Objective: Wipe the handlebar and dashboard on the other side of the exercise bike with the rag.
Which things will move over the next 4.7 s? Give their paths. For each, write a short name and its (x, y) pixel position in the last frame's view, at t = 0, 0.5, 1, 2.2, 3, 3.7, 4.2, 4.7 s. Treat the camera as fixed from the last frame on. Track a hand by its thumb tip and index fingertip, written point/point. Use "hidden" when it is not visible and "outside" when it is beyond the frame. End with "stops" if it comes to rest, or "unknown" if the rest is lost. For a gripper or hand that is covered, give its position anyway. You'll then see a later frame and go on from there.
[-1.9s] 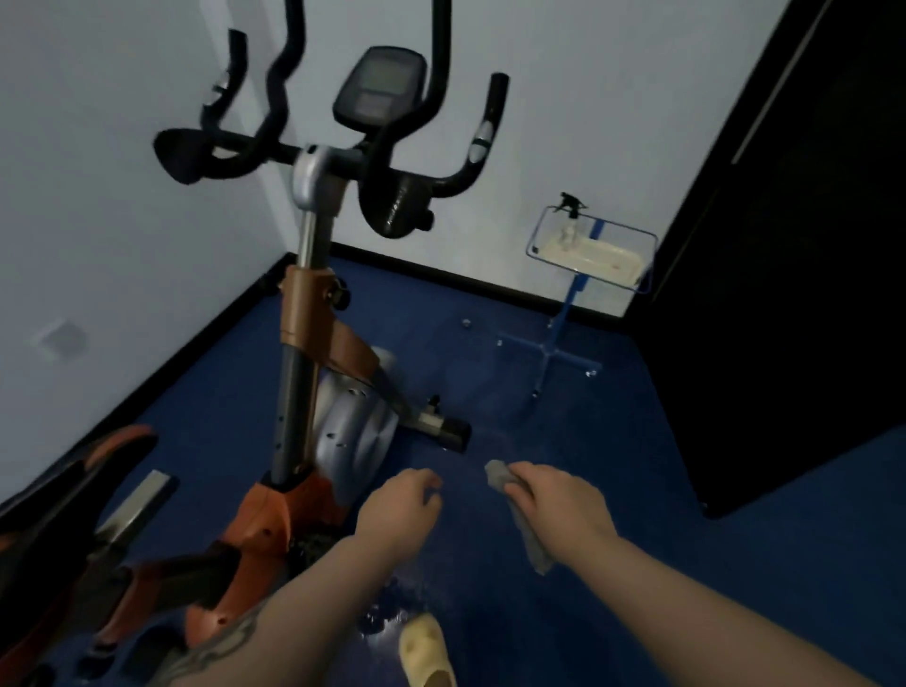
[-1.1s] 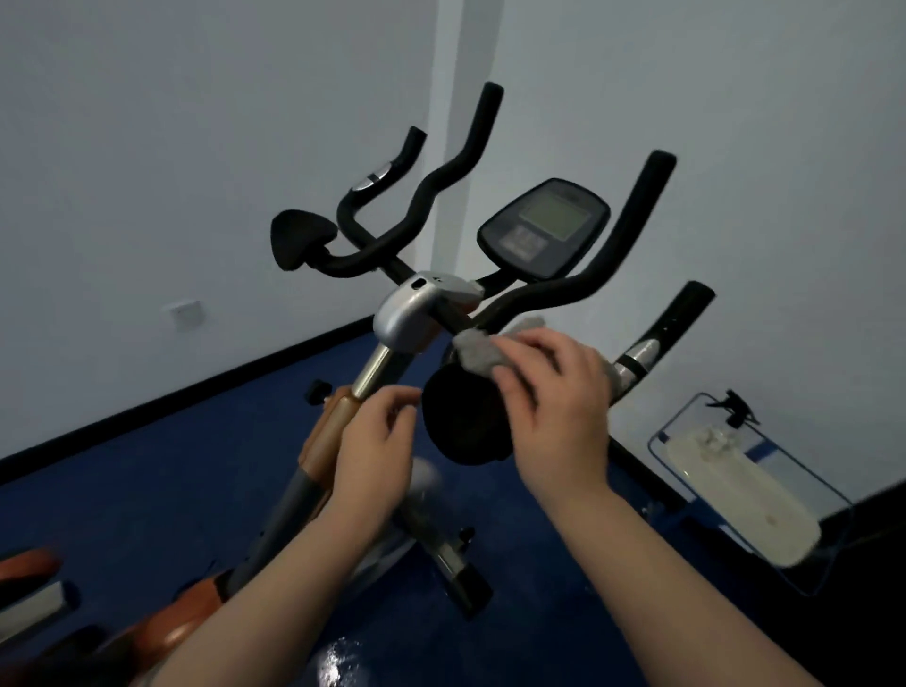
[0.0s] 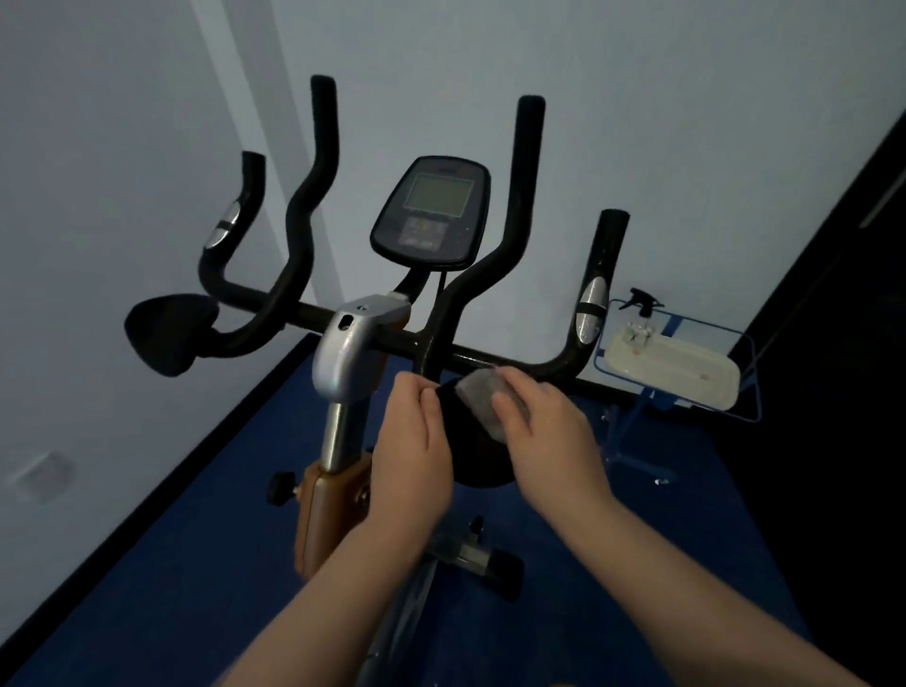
gray cleaning rag: (483, 398) (477, 377) (431, 377) (448, 425) (515, 434) (500, 357) (456, 347) (499, 372)
left hand: (432, 388)/(450, 407) (429, 388)/(444, 413) (421, 396)/(444, 411) (396, 406)/(431, 412) (432, 367)/(444, 376) (436, 363)/(446, 374) (442, 364)/(455, 370) (447, 364)/(460, 370)
right hand: (496, 390)/(491, 371) (501, 367)/(505, 381) (444, 358)/(450, 376) (467, 428)/(461, 414) (518, 440)/(506, 425) (517, 355)/(524, 358) (458, 350)/(461, 349) (454, 354)/(467, 348)

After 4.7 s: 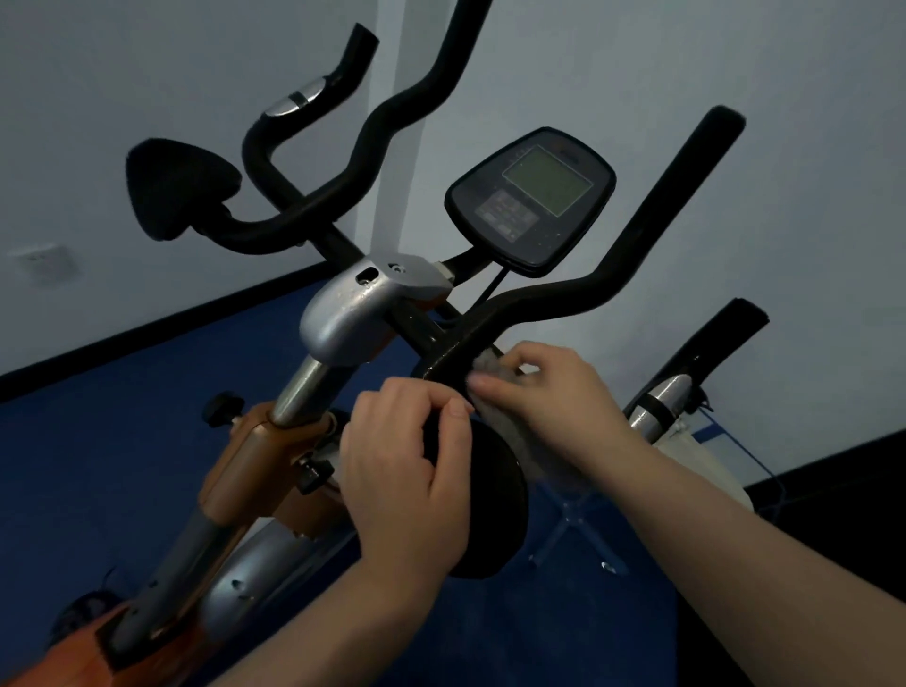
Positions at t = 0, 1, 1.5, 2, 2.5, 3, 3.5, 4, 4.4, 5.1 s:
gray cleaning rag: (510, 422) (570, 439) (638, 372) (706, 336) (711, 318) (680, 364) (590, 436) (585, 409) (506, 412) (439, 335)
left hand: (452, 395)/(464, 410) (593, 368)/(610, 379) (637, 374)/(642, 382) (631, 402)/(617, 450) (626, 396)/(606, 448) (655, 407)/(658, 395) (479, 411)/(483, 406) (485, 411)/(487, 406) (444, 394)/(457, 390) (405, 386)/(410, 394)
right hand: (469, 375)/(488, 374) (603, 433)/(593, 424) (626, 405)/(611, 400) (731, 284)/(695, 299) (758, 317)/(703, 295) (722, 353)/(695, 344) (648, 428)/(600, 403) (606, 413)/(598, 379) (501, 435)/(527, 420) (451, 353)/(438, 318)

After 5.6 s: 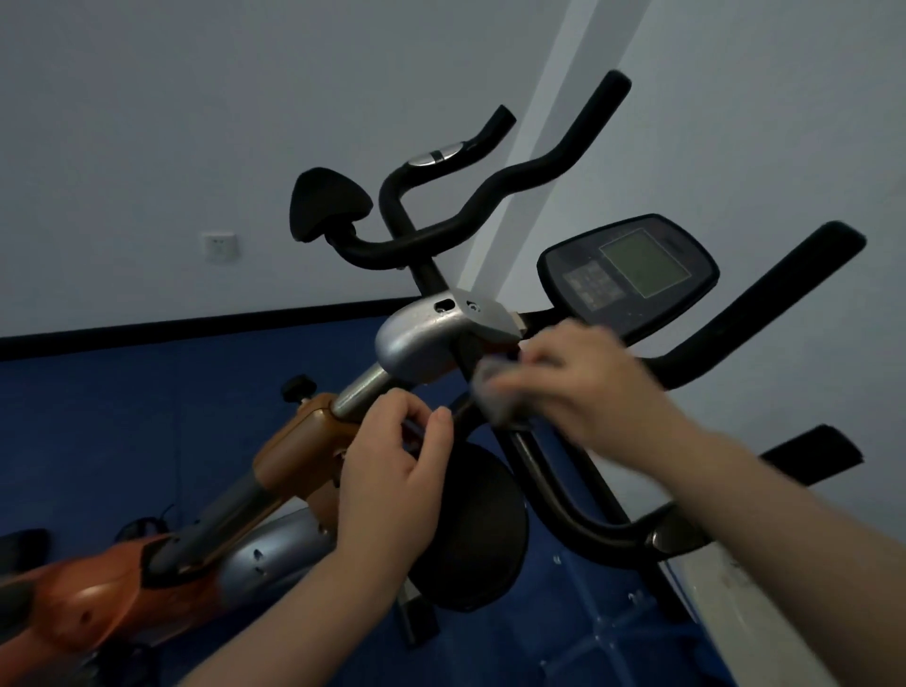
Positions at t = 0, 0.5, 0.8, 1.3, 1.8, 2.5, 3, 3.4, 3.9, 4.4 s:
gray cleaning rag: (500, 391) (550, 344) (550, 356) (511, 350) (637, 390) (579, 363) (727, 318) (904, 216) (795, 279) (729, 329)
left hand: (445, 412)/(439, 430) (465, 402)/(475, 387) (490, 378)/(502, 376) (486, 378)/(499, 377) (502, 375)/(520, 370) (518, 365)/(537, 364) (622, 328)/(646, 334) (673, 322)/(672, 347) (672, 331)/(661, 358) (634, 353)/(645, 353)
right hand: (529, 392)/(508, 377) (549, 336)/(548, 323) (545, 361)/(559, 347) (517, 351)/(515, 342) (644, 341)/(650, 332) (562, 350)/(557, 332) (719, 321)/(717, 308) (882, 213)/(871, 193) (887, 205)/(851, 198) (808, 306)/(780, 293)

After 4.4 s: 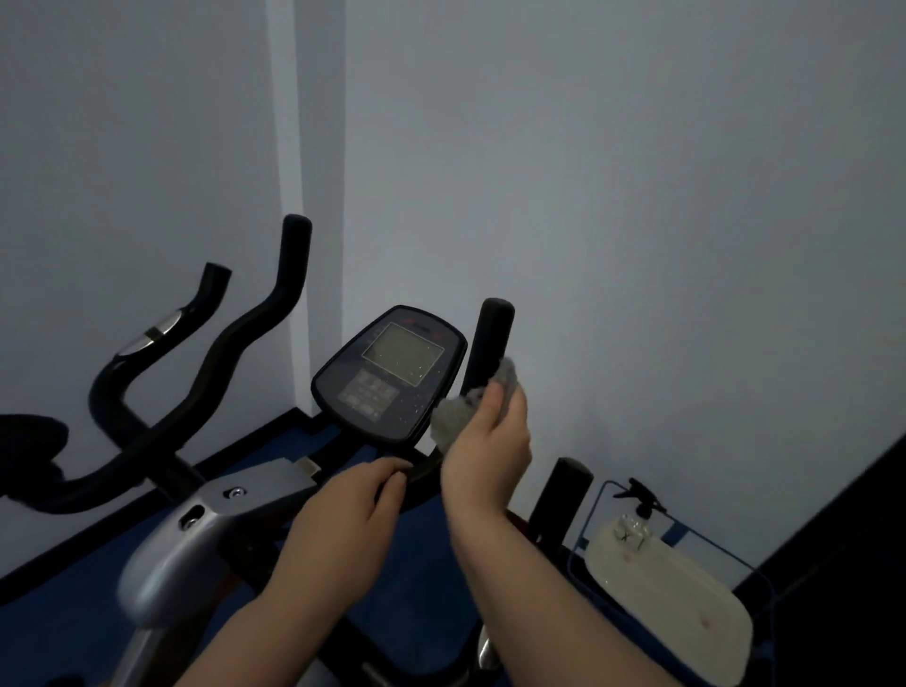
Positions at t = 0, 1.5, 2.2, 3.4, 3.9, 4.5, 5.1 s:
gray cleaning rag: (466, 408) (318, 502) (240, 534) (214, 580) (234, 467) (39, 558) (144, 558)
left hand: (401, 470)/(416, 458) (228, 649)/(246, 618) (202, 681)/(207, 677) (205, 683)/(206, 685) (208, 679)/(210, 654) (8, 649)/(21, 644) (89, 574)/(97, 562)
right hand: (505, 370)/(488, 361) (310, 487)/(319, 502) (182, 541)/(166, 524) (203, 580)/(192, 581) (213, 414)/(201, 417) outside/(45, 486) (105, 557)/(163, 503)

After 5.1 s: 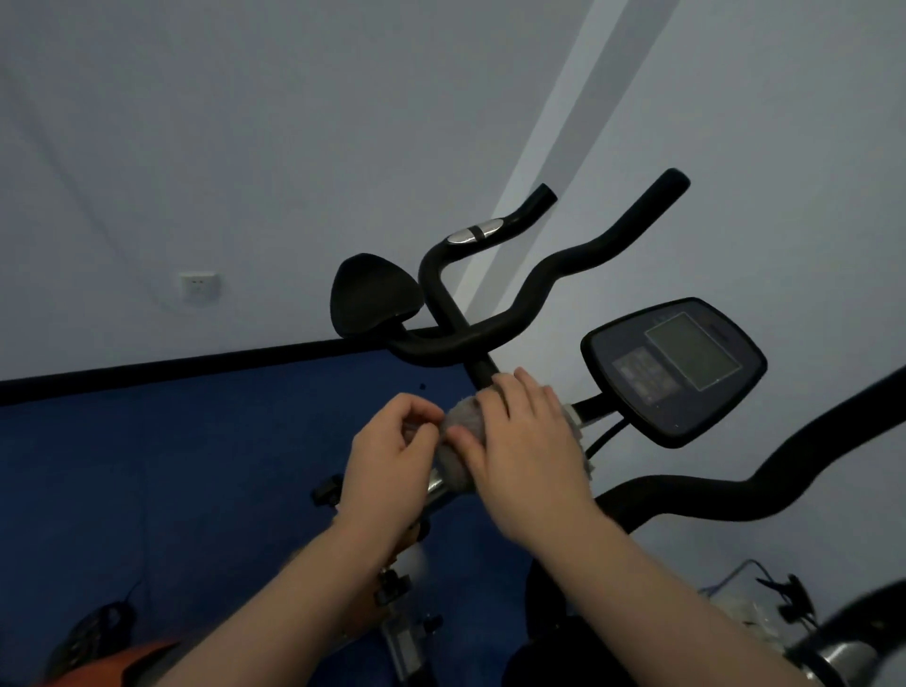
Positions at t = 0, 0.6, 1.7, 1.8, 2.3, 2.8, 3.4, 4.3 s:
gray cleaning rag: (470, 432) (514, 416) (555, 432) (582, 437) (662, 359) (657, 352) (608, 365) (695, 342)
left hand: (430, 423)/(448, 419) (451, 395)/(471, 393) (521, 393)/(539, 397) (539, 393)/(553, 395) (577, 370)/(575, 385) (581, 372)/(577, 389) (581, 373)/(573, 390) (576, 373)/(568, 391)
right hand: (461, 420)/(479, 391) (506, 417)/(543, 383) (579, 390)/(559, 411) (614, 381)/(588, 389) (749, 287)/(723, 299) (656, 315)/(653, 323) (606, 369)/(626, 316) (697, 336)/(768, 340)

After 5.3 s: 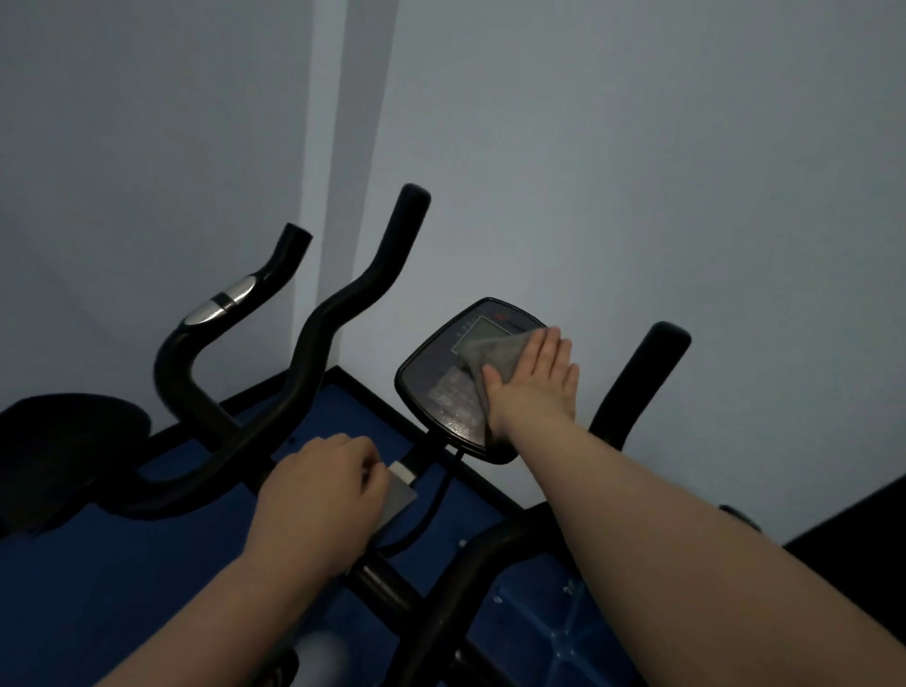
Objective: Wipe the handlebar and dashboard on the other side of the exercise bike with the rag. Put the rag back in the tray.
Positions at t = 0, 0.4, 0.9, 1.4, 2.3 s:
gray cleaning rag: (498, 365) (467, 354) (407, 447) outside outside
left hand: (380, 449)/(381, 468) (371, 444)/(375, 456) (372, 506)/(381, 500) outside outside
right hand: (489, 364)/(542, 330) (489, 326)/(506, 294) (404, 431)/(450, 397) outside outside

